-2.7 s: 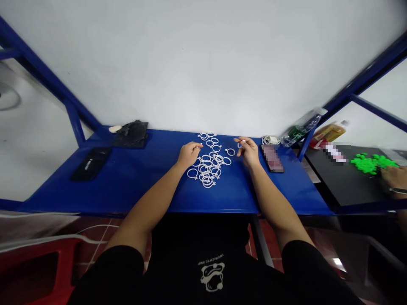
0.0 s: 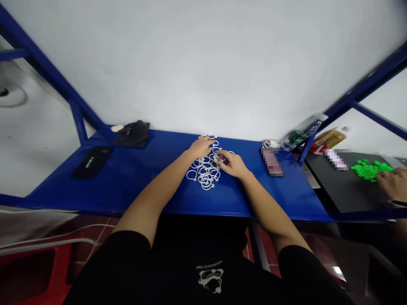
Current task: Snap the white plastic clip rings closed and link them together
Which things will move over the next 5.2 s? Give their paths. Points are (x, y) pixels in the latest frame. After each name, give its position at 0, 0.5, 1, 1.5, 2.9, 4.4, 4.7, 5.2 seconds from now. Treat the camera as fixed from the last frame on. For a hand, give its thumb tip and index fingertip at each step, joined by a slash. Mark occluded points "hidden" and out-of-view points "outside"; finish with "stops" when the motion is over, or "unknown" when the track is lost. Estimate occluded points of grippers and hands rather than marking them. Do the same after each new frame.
white clip ring: hidden (209, 146) (199, 141) (195, 139) (190, 139) (200, 144) stops
left hand: (209, 148)/(216, 142) (209, 152)/(208, 150) (201, 145)/(199, 145) (199, 142)/(199, 142) (196, 142)/(197, 140) (199, 149)/(205, 148) (199, 149)/(206, 147) (199, 149)/(206, 143)
right hand: (217, 162)/(214, 153) (228, 157)/(225, 150) (233, 154)/(229, 150) (230, 153)/(226, 152) (229, 156)/(222, 150) (231, 148)/(230, 147) stops

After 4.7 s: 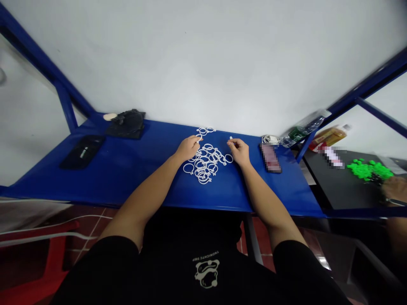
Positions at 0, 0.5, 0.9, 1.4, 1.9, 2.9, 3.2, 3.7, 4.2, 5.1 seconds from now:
white clip ring: (198, 137) (199, 135) (197, 133) (208, 148) hidden hidden hidden hidden hidden hidden
white clip ring: hidden hidden hidden (202, 131) (202, 131) (196, 136) (196, 140) (191, 140) (192, 138) (188, 141)
white clip ring: hidden hidden hidden (211, 130) (211, 130) (210, 131) (221, 136) (235, 145) stops
left hand: (197, 143)/(204, 140) (197, 142)/(204, 136) (195, 141)/(201, 135) (207, 152)/(206, 153) (204, 135)/(202, 129) (195, 139)/(195, 140) (193, 141)/(195, 142) (190, 141)/(190, 142) (190, 139)/(192, 138) (192, 132)/(190, 127)
right hand: (228, 141)/(228, 141) (230, 140)/(228, 139) (228, 142)/(226, 141) (229, 143)/(225, 142) (230, 148)/(225, 149) (217, 136)/(211, 130) (223, 141)/(221, 142) (240, 140)/(240, 142) (232, 142)/(232, 142) (237, 146)/(232, 144)

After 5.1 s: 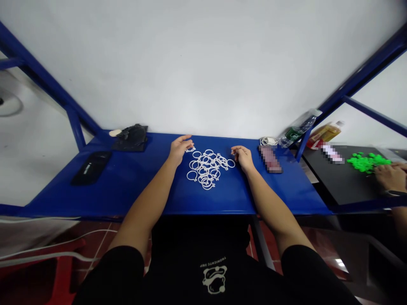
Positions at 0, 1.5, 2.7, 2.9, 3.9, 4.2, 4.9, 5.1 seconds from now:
white clip ring: (189, 149) (189, 148) hidden hidden (190, 140) (190, 141) (198, 144) (202, 143)
white clip ring: (235, 152) (228, 147) (235, 146) (236, 147) (231, 149) stops
left hand: (192, 140)/(191, 136) (209, 148)/(208, 142) (197, 145)/(192, 153) (195, 142)/(193, 148) (192, 143)/(193, 139) (190, 145)/(194, 141) (198, 150)/(204, 145) (202, 151)/(208, 145)
right hand: (236, 150)/(232, 149) (232, 147)/(231, 145) (240, 146)/(238, 143) (241, 147)/(239, 145) (235, 151)/(235, 146) (235, 151)/(235, 147) (234, 151)/(234, 147) (231, 149)/(232, 148)

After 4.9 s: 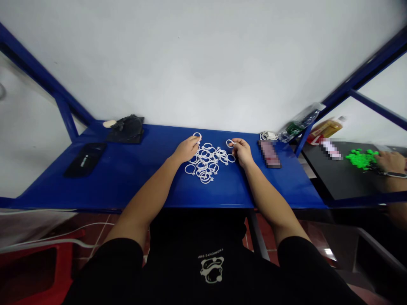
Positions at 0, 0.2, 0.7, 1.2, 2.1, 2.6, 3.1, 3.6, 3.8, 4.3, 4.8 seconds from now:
pile of white clip rings: (207, 162) (207, 162) (207, 162) (206, 162) (217, 152) (218, 152) (210, 151) (210, 149) (210, 149) (211, 148) (207, 147)
white clip ring: (230, 143) (230, 143) (219, 147) hidden hidden hidden hidden hidden hidden hidden hidden
left hand: (197, 143)/(203, 138) (201, 144)/(208, 138) (203, 147)/(209, 145) (205, 145)/(207, 144) (197, 148)/(199, 147) (194, 140)/(197, 137) (191, 139)/(194, 138) (189, 141)/(193, 140) (188, 140)/(193, 139) (196, 144)/(199, 137) (205, 164)/(203, 136)
right hand: (233, 144)/(233, 140) (230, 143)/(231, 141) (223, 150)/(220, 145) (211, 162)/(212, 144) (209, 162)/(204, 149) (198, 168)/(195, 158) (215, 158)/(222, 140) (218, 151)/(222, 138) (217, 151)/(220, 139) (219, 152)/(224, 138) (209, 160)/(211, 139)

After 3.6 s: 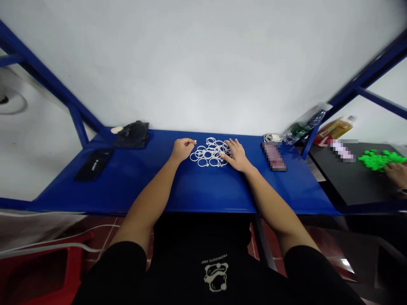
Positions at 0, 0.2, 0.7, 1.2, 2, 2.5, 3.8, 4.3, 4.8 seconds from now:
pile of white clip rings: (212, 153) (212, 153) (214, 152) (209, 151) (213, 147) (210, 145) (211, 141) stops
left hand: (192, 145)/(195, 144) (191, 145)/(195, 143) (199, 148)/(202, 141) (207, 168)/(206, 141) (209, 150)/(207, 142) (207, 160)/(202, 158) (205, 154)/(203, 151) (212, 156)/(213, 147) (213, 156)/(213, 155)
right hand: (220, 156)/(224, 142) (220, 156)/(223, 143) (222, 157)/(226, 142) (211, 165)/(214, 143) (221, 159)/(221, 154) (216, 164)/(214, 159) (223, 158)/(221, 157) (218, 157)/(219, 159) (220, 153)/(219, 150)

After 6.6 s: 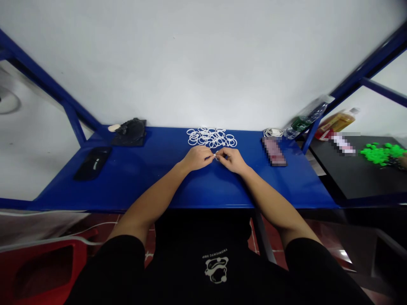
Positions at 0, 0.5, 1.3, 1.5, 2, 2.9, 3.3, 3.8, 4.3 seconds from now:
white clip ring: (215, 156) (215, 156) (202, 158) (202, 159) (199, 167) (195, 171) stops
white clip ring: (232, 142) (232, 142) (232, 142) (229, 142) (226, 144) (214, 155) (209, 162) (209, 170) (209, 177)
left hand: (214, 155)/(211, 160) (215, 157)/(213, 159) (200, 154)/(196, 156) (204, 154)/(201, 155) (212, 159)/(206, 162) (214, 152)/(213, 153) (208, 157)/(208, 158) (218, 168)/(215, 167) (218, 163)/(213, 162)
right hand: (218, 156)/(216, 158) (216, 156)/(216, 158) (231, 143)/(228, 136) (229, 144)/(226, 140) (226, 144)/(224, 142) (215, 152)/(214, 154) (231, 143)/(228, 138) (231, 146)/(227, 143) (225, 144)/(225, 142)

